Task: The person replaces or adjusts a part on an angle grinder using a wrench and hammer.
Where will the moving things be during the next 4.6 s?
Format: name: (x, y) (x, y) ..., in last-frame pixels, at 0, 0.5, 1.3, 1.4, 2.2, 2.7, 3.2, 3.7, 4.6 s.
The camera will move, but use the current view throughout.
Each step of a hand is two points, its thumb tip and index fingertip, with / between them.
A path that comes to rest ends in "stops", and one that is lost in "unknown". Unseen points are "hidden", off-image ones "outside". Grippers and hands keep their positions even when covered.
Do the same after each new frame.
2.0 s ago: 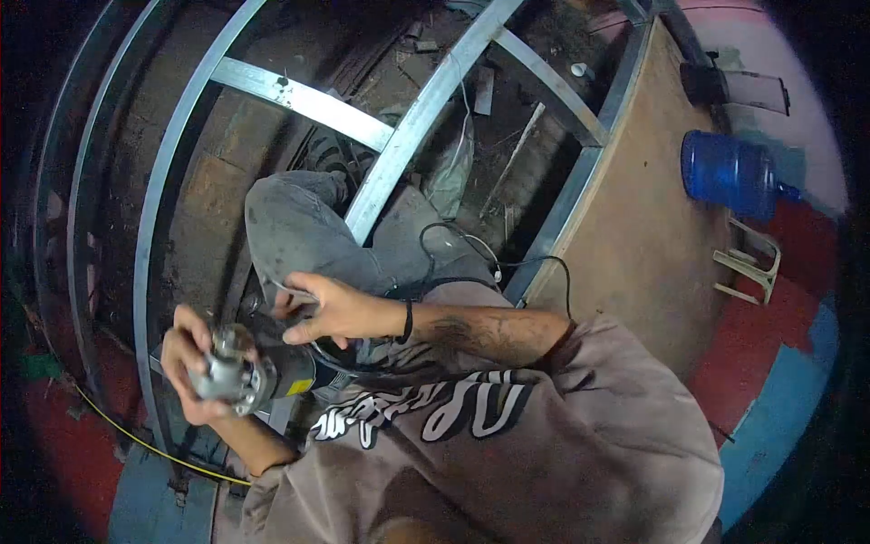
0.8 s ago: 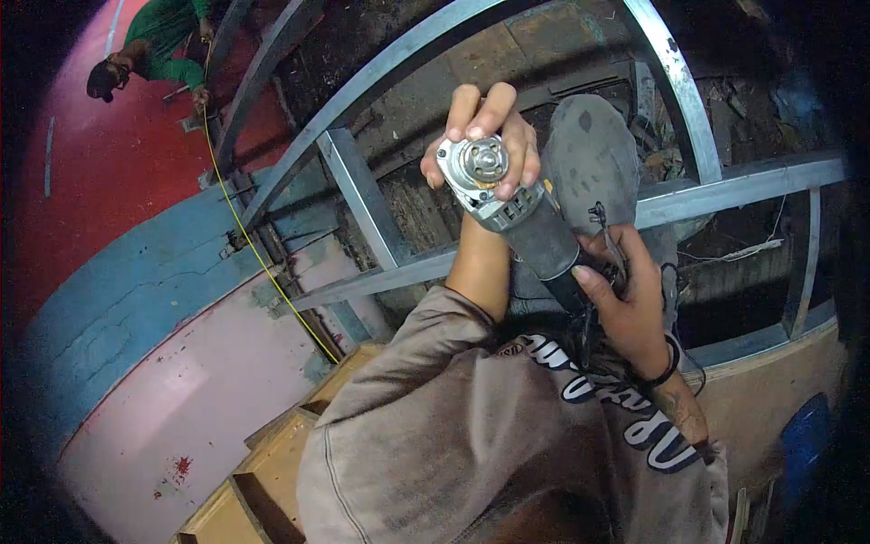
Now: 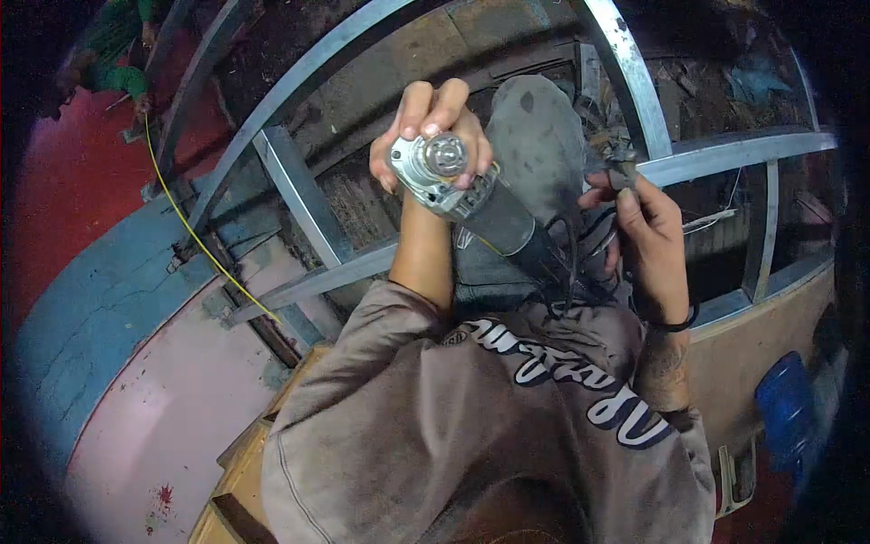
angle grinder: (487, 207) (478, 205) (493, 199) (508, 192) (510, 195) (523, 202) (521, 208) (526, 216) (534, 209)
flat metal wrench: (621, 174) (605, 173) (511, 97) (534, 88) (534, 126) (655, 117) (559, 151) (579, 152) (578, 156)
left hand: (392, 192)/(409, 138) (388, 192)/(405, 140) (415, 155)/(455, 98) (451, 136)/(477, 95) (417, 89)/(468, 102) (452, 91)/(485, 111) (455, 103)/(495, 119) (461, 111)/(503, 122) (478, 105)/(502, 113)
right hand: (625, 185)/(598, 179) (601, 184)/(603, 174) (475, 150)/(486, 99) (485, 133)/(500, 95) (533, 132)/(538, 115) (653, 145)/(659, 99) (584, 169)/(589, 157) (580, 179)/(582, 157) (582, 186)/(581, 163)

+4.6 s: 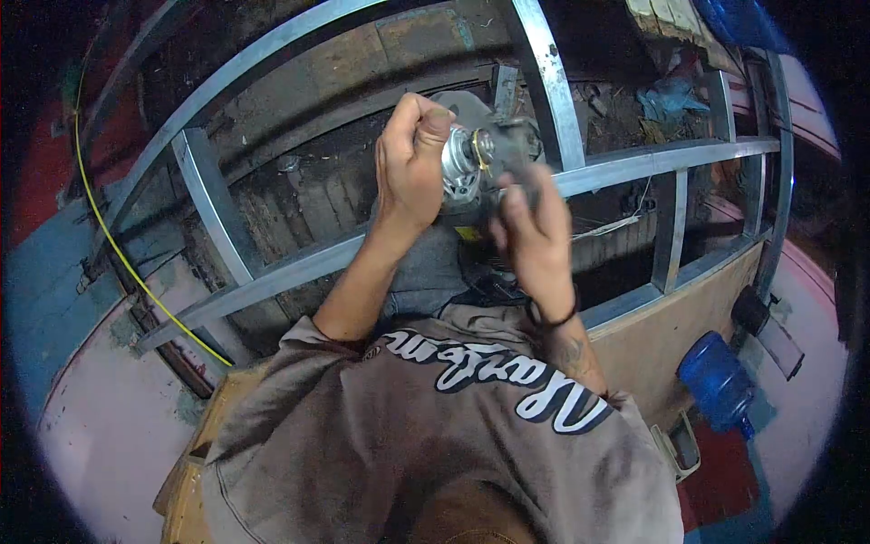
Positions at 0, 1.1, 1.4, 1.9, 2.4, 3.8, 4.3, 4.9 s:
angle grinder: (473, 207) (473, 209) (476, 210) (444, 212) (461, 209) (346, 197) (288, 172) (280, 207)
flat metal wrench: (514, 160) (573, 155) (607, 160) (514, 172) (485, 179) (609, 372) stops
left hand: (434, 106)/(445, 119) (454, 112)/(445, 123) (444, 113)/(441, 124) (402, 117)/(428, 130) (411, 124)/(428, 132) (297, 172)/(321, 145) (183, 184)/(207, 144) (256, 141)/(284, 114)
right hand: (523, 184)/(520, 165) (541, 181)/(536, 178) (557, 181)/(547, 180) (510, 203)/(519, 193) (493, 194)/(501, 183) (609, 201)/(610, 198) (569, 254)/(564, 248) (553, 290)/(558, 293)

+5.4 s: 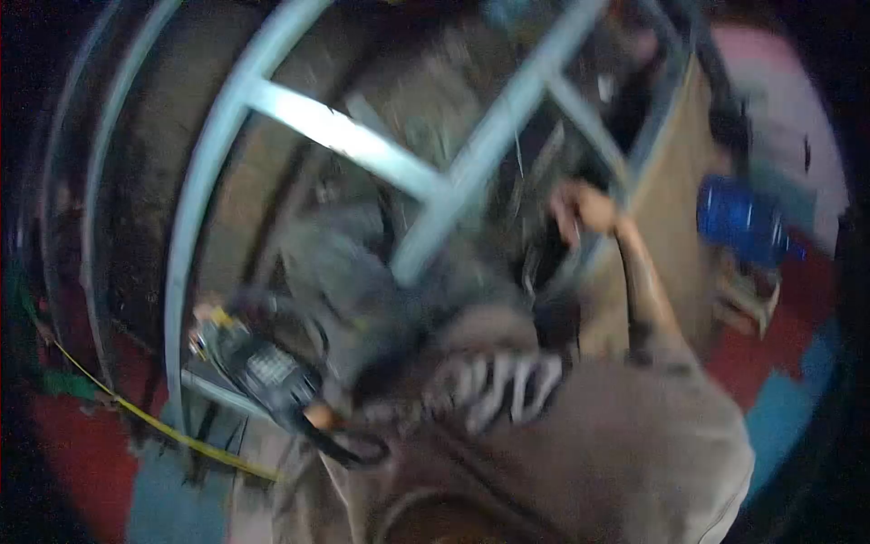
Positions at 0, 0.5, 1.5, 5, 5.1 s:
angle grinder: (252, 362) (214, 295) (296, 170) (210, 203) (250, 230)
left hand: (237, 351)/(251, 328) (183, 291)/(219, 271) (295, 99)/(307, 104) (267, 52)/(287, 66) (303, 92)/(328, 118)
right hand: (562, 205)/(560, 214) (521, 257)/(521, 254) (552, 311)/(549, 309) (649, 408)/(642, 405) (647, 406)/(640, 403)

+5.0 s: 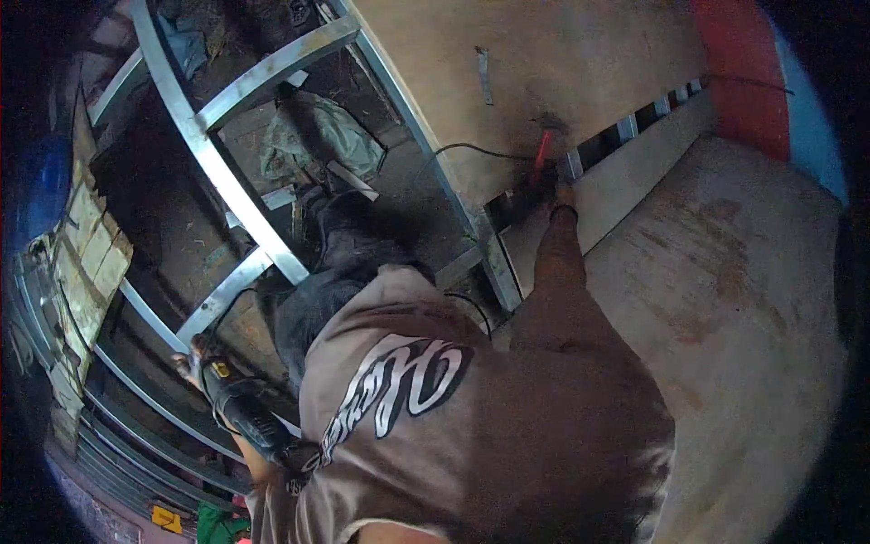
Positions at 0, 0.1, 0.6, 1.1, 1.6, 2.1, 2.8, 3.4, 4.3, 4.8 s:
angle grinder: (238, 397) (254, 389) (305, 336) (316, 343) (305, 363) (242, 396) (154, 407) (124, 450) (121, 389) (151, 342)
black power cord with plug and yellow tie: hidden hidden hidden hidden hidden (663, 148) (737, 165) (204, 220) (54, 325) (74, 267)
left hand: (178, 351)/(186, 340) (200, 339)/(215, 329) (255, 263)/(299, 264) (249, 298)/(295, 278) (248, 349)/(261, 339) (181, 387)/(184, 385) (100, 431)/(91, 453) (113, 476)/(99, 495) (117, 396)/(116, 376) (145, 341)/(150, 331)
right hand: (622, 158)/(615, 158) (621, 155)/(615, 155) (535, 172)/(531, 170) (483, 126)/(480, 120) outside (660, 144)/(672, 132) (738, 160)/(748, 150) (230, 273)/(187, 217) (65, 333)/(50, 326) (76, 275)/(67, 260)

